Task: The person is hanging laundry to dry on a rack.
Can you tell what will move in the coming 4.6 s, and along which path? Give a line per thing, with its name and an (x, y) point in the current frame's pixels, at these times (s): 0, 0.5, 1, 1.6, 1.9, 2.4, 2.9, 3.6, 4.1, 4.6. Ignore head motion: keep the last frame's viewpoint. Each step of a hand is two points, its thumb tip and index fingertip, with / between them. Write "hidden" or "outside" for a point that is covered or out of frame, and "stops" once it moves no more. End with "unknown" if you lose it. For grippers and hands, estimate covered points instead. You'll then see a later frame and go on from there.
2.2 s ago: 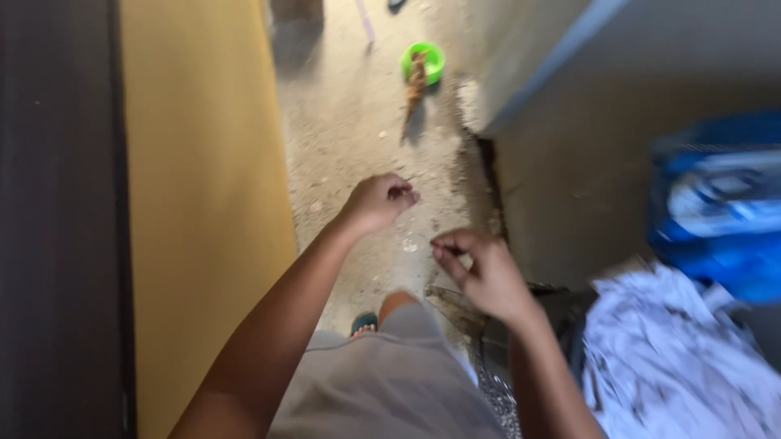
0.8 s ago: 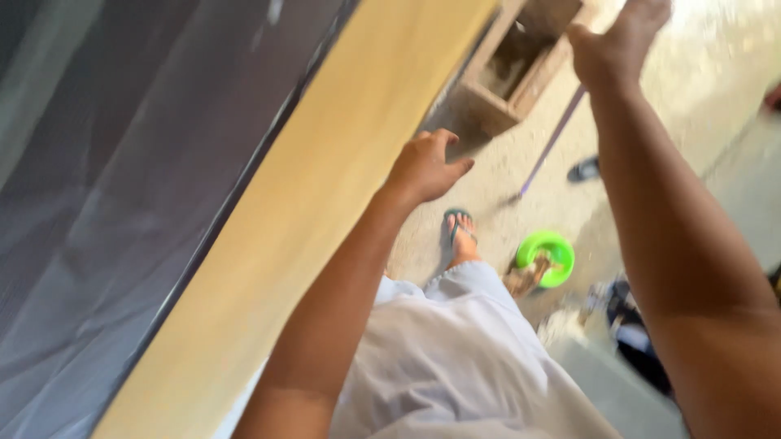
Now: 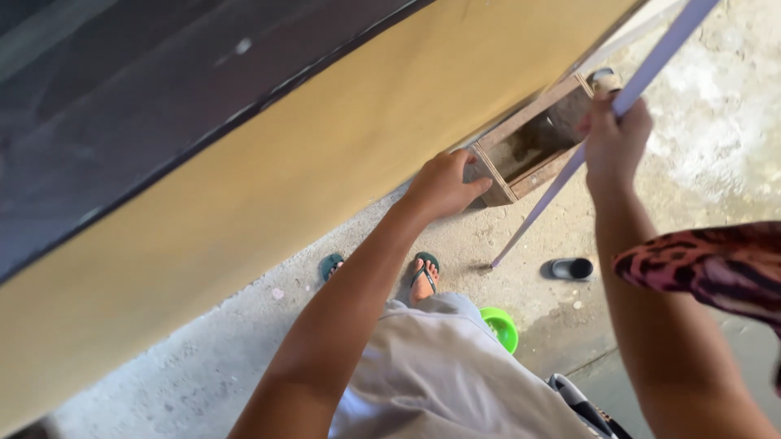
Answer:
lilac forked clothes pole: (598, 132) (413, 177) (77, 408) outside outside outside outside outside outside outside
left hand: (489, 182)/(470, 159) (451, 237)/(436, 190) (178, 425)/(189, 402) outside outside outside outside outside outside outside
right hand: (602, 93)/(596, 104) (426, 213)/(424, 206) (244, 352)/(226, 331) outside outside outside outside outside outside outside

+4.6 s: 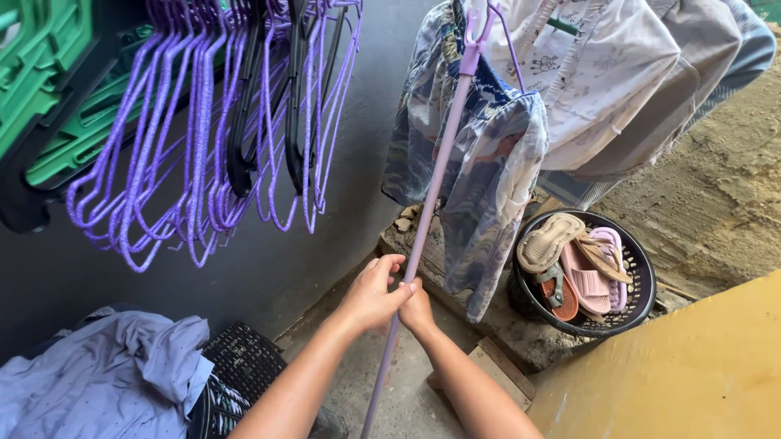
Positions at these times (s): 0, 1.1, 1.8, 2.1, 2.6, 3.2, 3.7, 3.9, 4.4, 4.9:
lilac forked clothes pole: (425, 224) (428, 221) (442, 213) (465, 209) (534, 206) (758, 126) outside outside outside hidden
blue tropical-print shorts on purple hanger: (470, 156) (481, 157) (474, 126) (512, 122) (633, 161) outside outside outside outside outside
left hand: (415, 287)/(401, 258) (403, 292)/(390, 260) (413, 293)/(397, 261) (426, 293)/(412, 259) (470, 308)/(463, 263) (567, 322)/(558, 267) (552, 270)/(559, 252) (536, 192)/(553, 195) outside outside
right hand: (398, 282)/(404, 286) (409, 266)/(412, 268) (420, 267)/(422, 267) (431, 277)/(434, 272) (465, 289)/(467, 280) (583, 258)/(576, 239) (630, 168)/(606, 151) (598, 104)/(574, 95) outside unknown

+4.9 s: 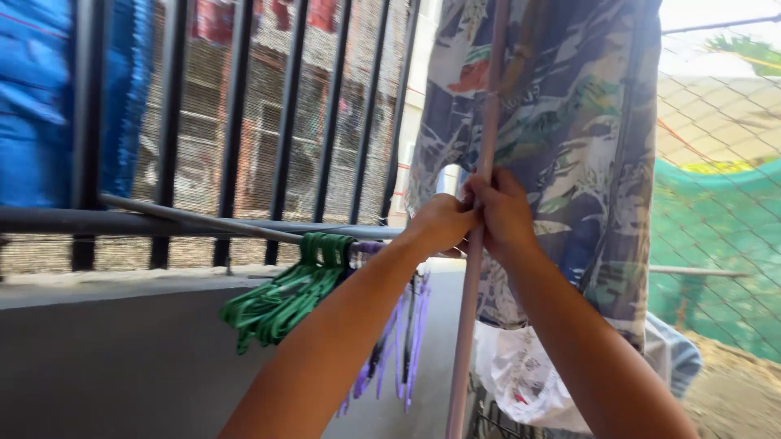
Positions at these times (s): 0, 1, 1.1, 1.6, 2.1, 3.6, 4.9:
lilac forked clothes pole: (486, 165) (259, 114) (225, 114) outside outside outside outside
blue tropical-print shorts on purple hanger: (543, 128) (352, 107) (321, 106) (126, 85) outside outside outside
left hand: (482, 210)/(474, 231) (257, 185)/(256, 216) (230, 188)/(228, 221) (14, 216)/(37, 253) outside outside unknown
right hand: (475, 178)/(474, 176) (241, 134)/(243, 127) (205, 132)/(204, 130) outside outside outside outside

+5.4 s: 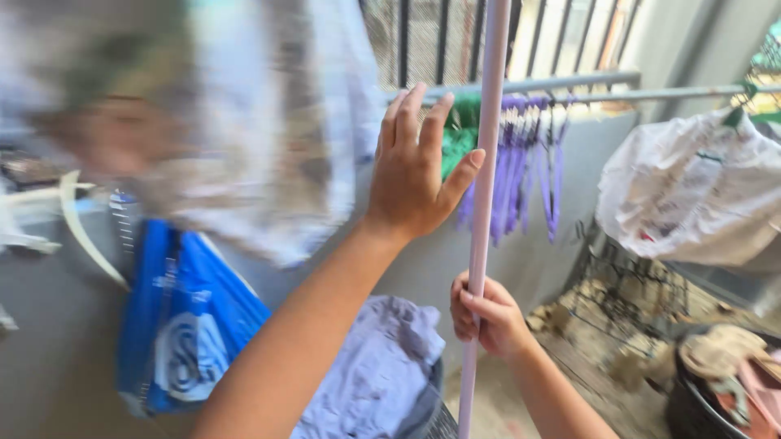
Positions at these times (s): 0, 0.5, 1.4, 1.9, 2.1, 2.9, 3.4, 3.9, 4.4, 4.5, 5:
lilac forked clothes pole: (483, 207) (543, 259) (633, 292) (649, 283) (651, 279) (645, 266) (653, 267) (654, 271) (661, 266) (661, 263) (670, 254)
white printed cover on green hanger: (689, 189) (689, 189) (689, 189) (689, 189) (689, 189) (689, 189) (689, 189) (689, 189) (696, 183) (698, 182) (731, 184)
left hand: (479, 155)/(444, 96) (501, 260)/(478, 218) (578, 299)/(566, 273) (630, 303)/(611, 278) (635, 302)/(614, 277) (629, 301)/(609, 278) (626, 303)/(605, 280) (624, 303)/(604, 280) stops
right hand: (467, 295)/(458, 296) (524, 309)/(522, 307) (593, 330)/(595, 329) (620, 319)/(622, 320) (621, 316)/(623, 318) (621, 304)/(622, 304) (625, 305)/(626, 305) (628, 316)/(627, 314) (634, 308)/(635, 307) (634, 305)/(635, 304) (640, 299)/(642, 299)

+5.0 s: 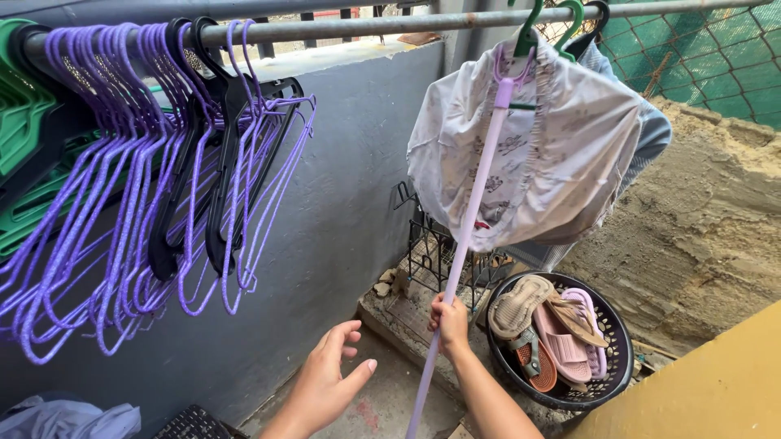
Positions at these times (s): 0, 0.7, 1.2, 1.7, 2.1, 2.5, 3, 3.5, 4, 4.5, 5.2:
lilac forked clothes pole: (464, 241) (501, 219) (550, 183) (678, 112) outside hidden hidden hidden hidden hidden hidden
white printed cover on green hanger: (522, 146) (638, 99) (752, 3) outside hidden hidden hidden hidden hidden hidden hidden
left hand: (372, 364)/(358, 323) (386, 332)/(372, 285) (494, 278)/(477, 197) (621, 192)/(602, 152) outside unknown
right hand: (435, 303)/(437, 303) (449, 305)/(450, 302) (467, 296)/(468, 293) (593, 178)/(543, 184) outside unknown

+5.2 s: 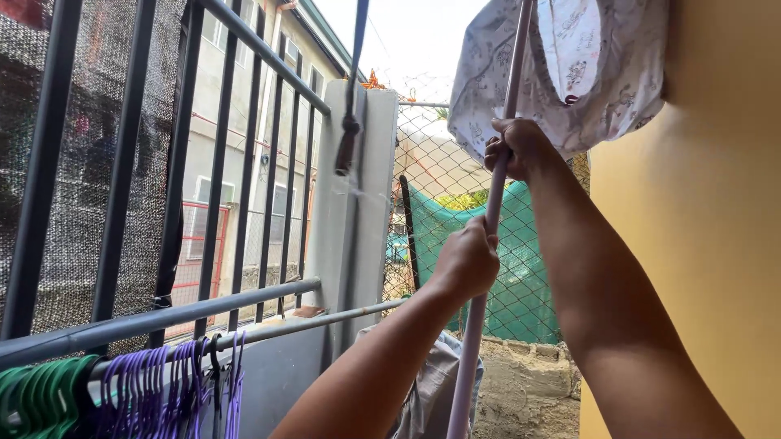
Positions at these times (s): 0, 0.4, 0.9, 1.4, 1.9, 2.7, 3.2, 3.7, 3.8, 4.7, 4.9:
lilac forked clothes pole: (508, 119) (506, 120) (505, 124) (504, 121) (494, 148) (430, 348) outside outside outside outside outside
white printed cover on green hanger: (559, 71) (561, 73) (534, 78) (551, 72) (530, 89) hidden hidden hidden hidden hidden hidden
left hand: (493, 235)/(489, 233) (495, 229)/(491, 227) (496, 245)/(494, 236) (511, 248)/(507, 240) (499, 268)/(480, 264) (417, 396)/(400, 393) outside outside outside outside outside
right hand: (497, 120)/(496, 130) (494, 118)/(496, 128) (490, 127)/(494, 136) (494, 137)/(494, 142) (479, 154)/(481, 160) (414, 368)/(420, 363) outside outside outside outside outside

